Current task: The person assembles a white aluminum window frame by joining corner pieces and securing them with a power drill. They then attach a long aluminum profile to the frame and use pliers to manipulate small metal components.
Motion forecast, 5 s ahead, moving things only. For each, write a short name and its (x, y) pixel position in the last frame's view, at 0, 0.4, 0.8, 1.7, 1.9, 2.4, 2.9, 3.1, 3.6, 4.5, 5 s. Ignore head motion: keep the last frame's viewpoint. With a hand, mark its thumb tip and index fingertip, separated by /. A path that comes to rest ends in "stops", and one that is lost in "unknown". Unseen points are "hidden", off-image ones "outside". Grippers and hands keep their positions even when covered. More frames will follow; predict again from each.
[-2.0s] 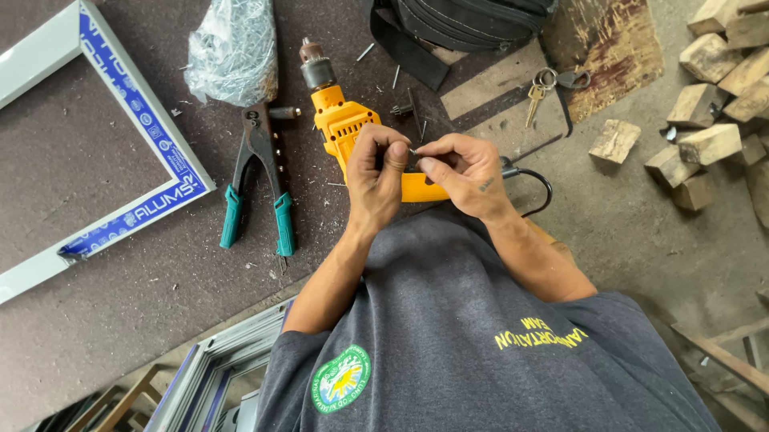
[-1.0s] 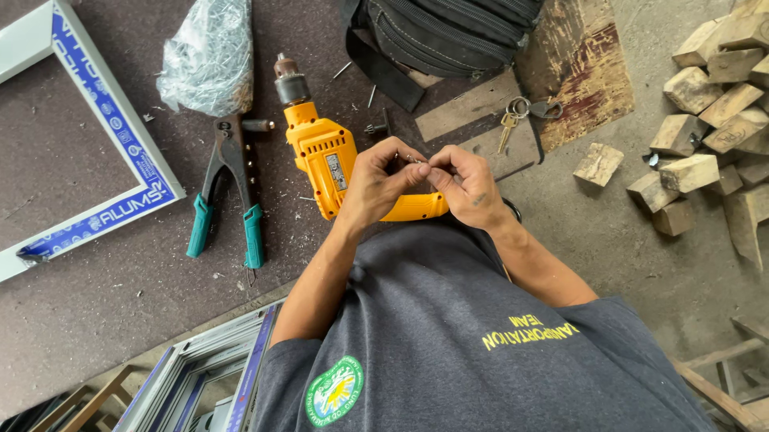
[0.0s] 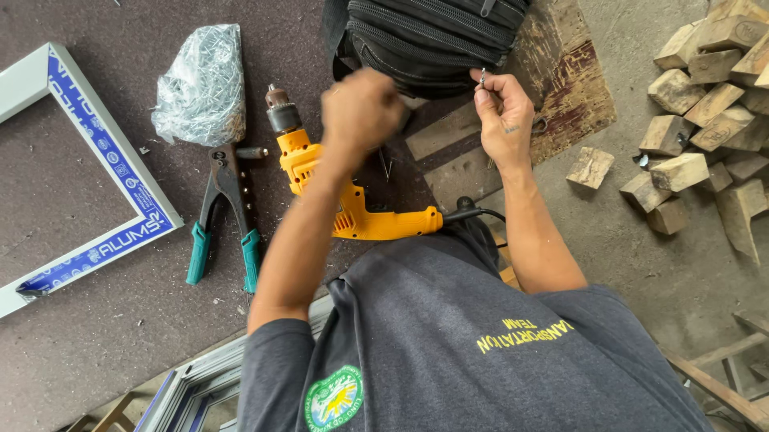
black zippered shoulder bag: (433, 42) (448, 29) (444, 13) (421, 28) stops
short silver drill bit: (482, 79) (469, 88) (484, 55) (376, 99) (356, 111) (324, 114) (296, 126) (307, 136) (321, 139) (354, 165) (348, 139)
clear plastic drill bit case: hidden hidden hidden (327, 131) (298, 143) (259, 136) (246, 155) (255, 140) (281, 142) (291, 169) (296, 183)
clear plastic case cap: hidden hidden hidden hidden hidden hidden hidden hidden hidden (313, 178) (322, 158)
left hand: (389, 91)/(380, 92) (408, 91)/(408, 81) (421, 88)/(430, 64) (338, 128)/(334, 119) (303, 145)/(303, 133) (247, 141)/(263, 129) (216, 151)/(233, 139) (217, 129)/(246, 127) (274, 147)/(280, 132) (149, 153)/(186, 137) (332, 176)/(315, 145)
right hand: (480, 90)/(477, 89) (473, 97)/(471, 96) (477, 72)/(473, 73) (365, 116)/(370, 115) (341, 128)/(350, 127) (312, 135)/(328, 138) (297, 141)/(308, 138) (303, 150)/(315, 145) (323, 146)/(325, 140) (338, 172)/(343, 171) (341, 157)/(342, 149)

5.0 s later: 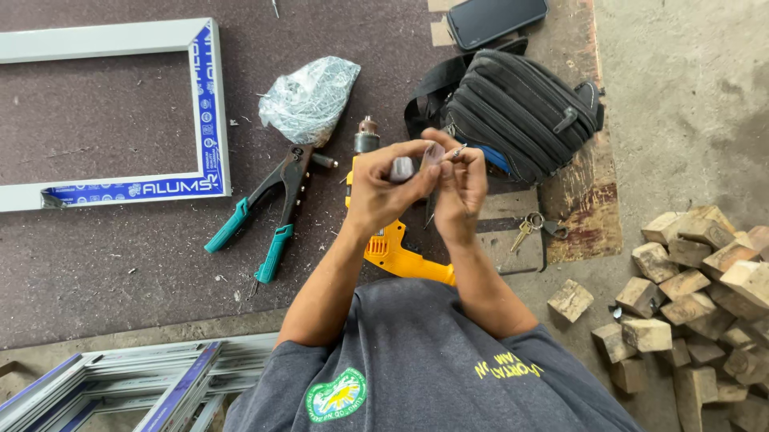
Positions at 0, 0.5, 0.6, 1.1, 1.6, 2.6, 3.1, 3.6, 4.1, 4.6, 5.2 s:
yellow power drill: (380, 234) (380, 234) (380, 234) (380, 234) (380, 234) (380, 234) (380, 234) (380, 234) (382, 215) (306, 219) (272, 220)
black zippered shoulder bag: (524, 115) (524, 115) (524, 115) (524, 115) (524, 115) (524, 115) (538, 104) (523, 108) (513, 120) stops
short silver drill bit: (458, 151) (444, 159) hidden hidden hidden hidden hidden hidden hidden hidden hidden
thin dark drill bit: (502, 218) (502, 218) (502, 218) (502, 218) (502, 218) hidden hidden hidden (324, 171) (277, 159) (260, 161)
clear plastic drill bit case: (404, 168) (416, 178) (416, 178) (387, 147) (395, 143) (495, 153) hidden hidden hidden hidden hidden
clear plastic case cap: (433, 157) (435, 163) (433, 167) (441, 160) (422, 171) hidden hidden hidden hidden hidden hidden
left hand: (436, 172)/(432, 146) (438, 177)/(432, 149) (439, 178)/(433, 151) (387, 140)/(401, 127) (388, 132)/(392, 141) (448, 165)/(439, 144) (455, 135)/(449, 130) (503, 196)/(497, 179) (311, 160)/(313, 145) (278, 147)/(281, 132) (279, 150)/(281, 137)
right hand: (447, 163)/(449, 158) (455, 165)/(448, 153) (452, 167)/(440, 150) (435, 180)/(438, 152) (421, 188)/(425, 165) (487, 173)/(500, 152) (458, 117)/(473, 86) (459, 88)/(466, 71) (360, 158)/(382, 127) (303, 201)/(319, 161) (277, 200)/(310, 156)

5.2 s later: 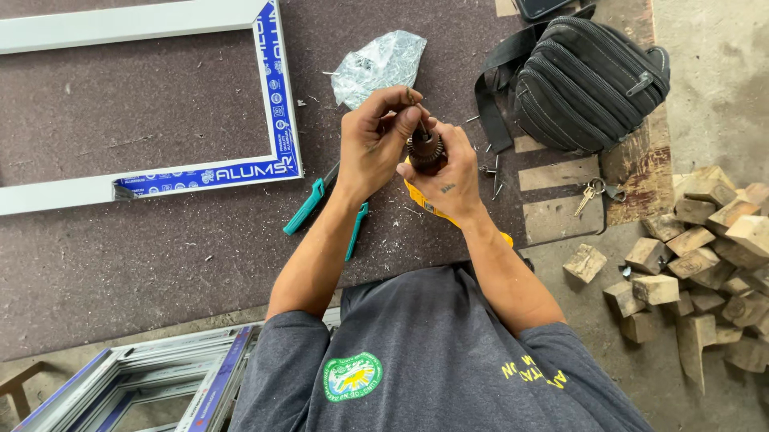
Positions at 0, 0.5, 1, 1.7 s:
yellow power drill: (425, 182) (433, 177) (438, 173) (437, 169)
left hand: (418, 112)/(418, 98) (429, 114)/(433, 103) (429, 115)/(432, 104) (428, 118)/(428, 110)
right hand: (393, 168)/(426, 121) (418, 165)/(469, 107) (442, 169)/(468, 128) (415, 161)/(435, 113)

